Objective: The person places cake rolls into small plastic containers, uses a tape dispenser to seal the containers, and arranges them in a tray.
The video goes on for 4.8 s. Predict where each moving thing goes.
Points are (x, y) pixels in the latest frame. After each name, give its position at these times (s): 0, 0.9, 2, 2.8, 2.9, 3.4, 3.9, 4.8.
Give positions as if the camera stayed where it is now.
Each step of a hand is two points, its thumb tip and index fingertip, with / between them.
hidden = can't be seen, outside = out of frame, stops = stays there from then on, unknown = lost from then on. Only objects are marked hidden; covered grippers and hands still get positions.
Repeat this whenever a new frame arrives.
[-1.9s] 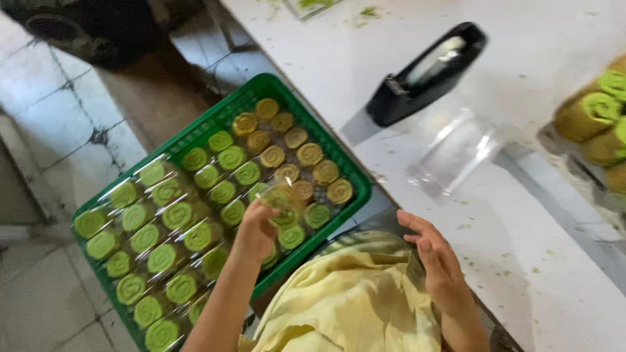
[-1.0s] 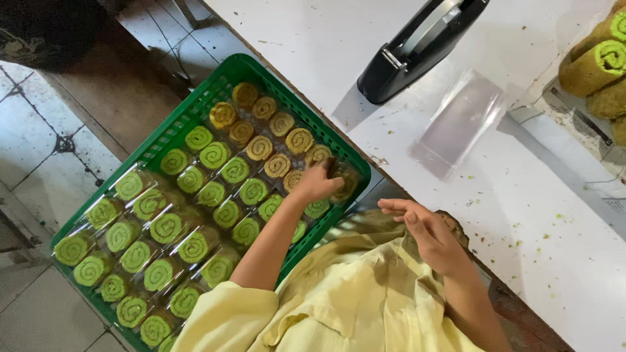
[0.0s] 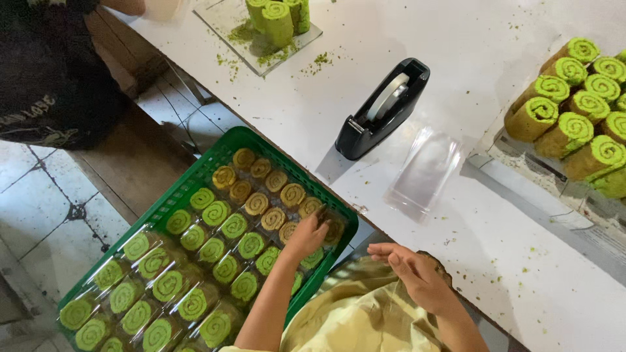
clear plastic wrapper: hidden (437, 167) (530, 247) (520, 244) (521, 244) (519, 237) (506, 243) (503, 257)
left hand: (329, 221)/(320, 230) (443, 170)/(456, 153) (522, 222)/(546, 226) (528, 222)/(543, 227) (528, 222)/(543, 227) (515, 211)/(534, 214) (498, 217)/(524, 217) (506, 229)/(536, 232)
right hand: (391, 254)/(369, 248) (607, 327)/(466, 280) outside outside outside outside (582, 267)/outside outside

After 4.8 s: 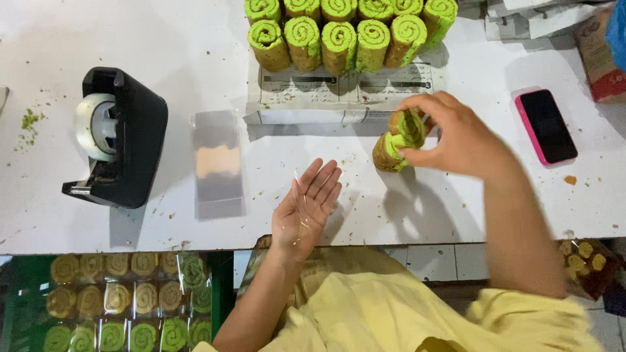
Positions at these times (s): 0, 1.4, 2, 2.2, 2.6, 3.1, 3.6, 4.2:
green spiral cake slice: (408, 128) (304, 190) (310, 196) (305, 196) (307, 196) (306, 200) (318, 190) (293, 192)
clear plastic wrapper: (309, 203) (303, 194) (315, 188) (306, 194) (307, 196) (309, 196) (318, 190) (292, 192)
left hand: (294, 180)/(321, 160) (304, 192)/(307, 172) (310, 194)/(310, 190) (313, 196)/(309, 190) (321, 202)/(313, 181) (310, 199)/(308, 182) (307, 199)/(302, 187) (282, 200)/(278, 190)
right hand: (407, 154)/(399, 103) (310, 196)/(317, 184) (324, 186)/(337, 201) (310, 197)/(327, 211) (299, 222)/(321, 208) (324, 205)/(328, 179) (326, 195)/(331, 185) (298, 197)/(303, 184)

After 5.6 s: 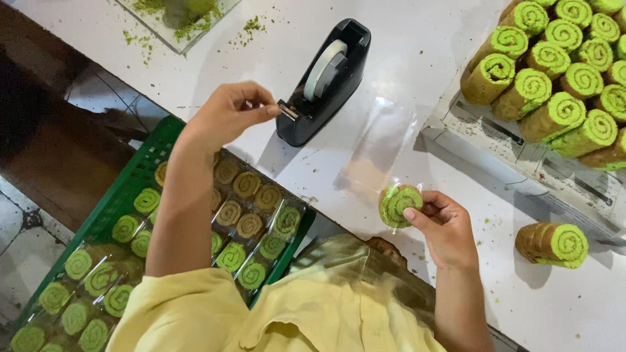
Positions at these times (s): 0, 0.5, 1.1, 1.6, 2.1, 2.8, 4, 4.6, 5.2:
green spiral cake slice: (400, 205) (405, 209) (417, 213) (424, 217) (432, 222) (428, 224) (489, 257) (553, 293) (557, 298)
clear plastic wrapper: (400, 205) (405, 207) (415, 209) (422, 212) (430, 215) (425, 220) (469, 250) (539, 291) (555, 300)
clear plastic wrapper: hidden hidden hidden hidden hidden hidden hidden (382, 145) (416, 173)
left hand: (277, 114)/(275, 110) (283, 127)/(287, 133) (289, 132)/(292, 137) (293, 133)/(296, 136) (285, 138)/(290, 140) (331, 215)/(344, 208) (462, 252)/(436, 183) (390, 160)/(400, 132) (419, 161)/(430, 150)
right hand: (403, 212)/(412, 202) (407, 214)/(416, 204) (418, 216)/(427, 208) (425, 220)/(434, 210) (431, 224)/(442, 211) (428, 229)/(442, 216) (464, 264)/(487, 251) (551, 298)/(566, 297) (580, 278)/(595, 233)

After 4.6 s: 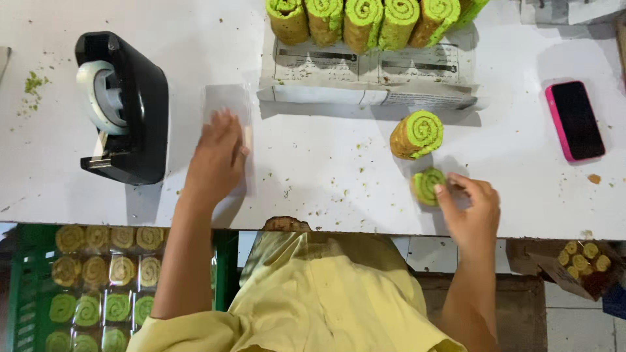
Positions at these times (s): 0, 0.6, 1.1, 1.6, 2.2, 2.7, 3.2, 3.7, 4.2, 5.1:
green spiral cake slice: hidden hidden (426, 132) (352, 157) (320, 165) (318, 169) (323, 177) (324, 184) (322, 188) (328, 190)
clear plastic wrapper: (228, 137) (254, 151) (315, 186) (324, 186) (321, 178) (322, 190) (325, 179) (332, 174) (323, 188) (330, 191)
left hand: (246, 146)/(237, 116) (244, 141)/(256, 122) (307, 157)/(333, 144) (314, 165)/(335, 141) (295, 163)/(317, 144) (289, 162)/(310, 147) (323, 180)/(322, 155) (318, 180)/(315, 159) (333, 186)/(325, 161) (323, 187)/(324, 168)
right hand: (439, 187)/(451, 178) (443, 160)/(428, 117) (434, 154)/(406, 124) (339, 171)/(348, 134) (310, 206)/(317, 203) (301, 195)/(311, 190) (338, 166)/(342, 161) (362, 162)/(366, 171) (329, 194)/(337, 206) (404, 144)/(392, 161)

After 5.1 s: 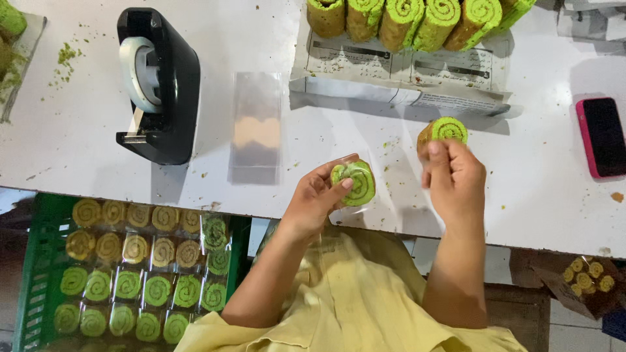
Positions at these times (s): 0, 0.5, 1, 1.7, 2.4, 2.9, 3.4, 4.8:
green spiral cake slice: (353, 183) (353, 182) (367, 178) (323, 175) (296, 170) (310, 164) (318, 165) (322, 179)
clear plastic wrapper: (355, 184) (353, 184) (365, 178) (322, 175) (296, 167) (310, 162) (317, 163) (321, 179)
left hand: (350, 179)/(350, 161) (354, 189)/(335, 135) (352, 177)/(347, 168) (306, 178)/(299, 170) (135, 135)/(138, 136) (122, 153)/(130, 157) (144, 153)/(160, 155) (212, 223)/(214, 212)
right hand: (436, 143)/(422, 159) (359, 192)/(366, 175) (370, 182)/(380, 172) (317, 180)/(330, 169) (288, 177)/(298, 165) (305, 168)/(314, 157) (313, 171)/(322, 158) (315, 188)/(328, 173)

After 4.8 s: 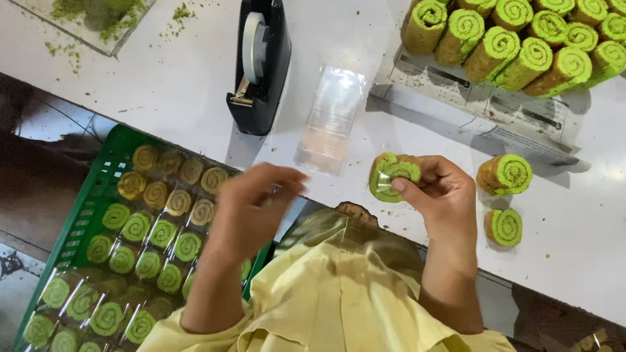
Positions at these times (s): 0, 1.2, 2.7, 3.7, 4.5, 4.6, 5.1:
green spiral cake slice: (393, 177) (459, 221) (526, 220) stops
green spiral cake slice: hidden hidden hidden (528, 161) (445, 160) (441, 161) (424, 167)
clear plastic wrapper: (392, 177) (458, 221) (524, 222) stops
clear plastic wrapper: hidden hidden (343, 126) (409, 178) (404, 178) (406, 177) (417, 170)
left hand: (299, 186)/(306, 177) (443, 224)/(437, 155) (345, 118)/(352, 112) (410, 151)/(432, 152) (406, 171)/(419, 151) (409, 170)/(422, 153) (412, 164)/(414, 154)
right hand: (390, 182)/(407, 171) (455, 229)/(468, 214) (521, 208)/(535, 189) (529, 182)/(523, 138) (431, 165)/(474, 137) (429, 168)/(471, 143) (432, 180)/(451, 160)

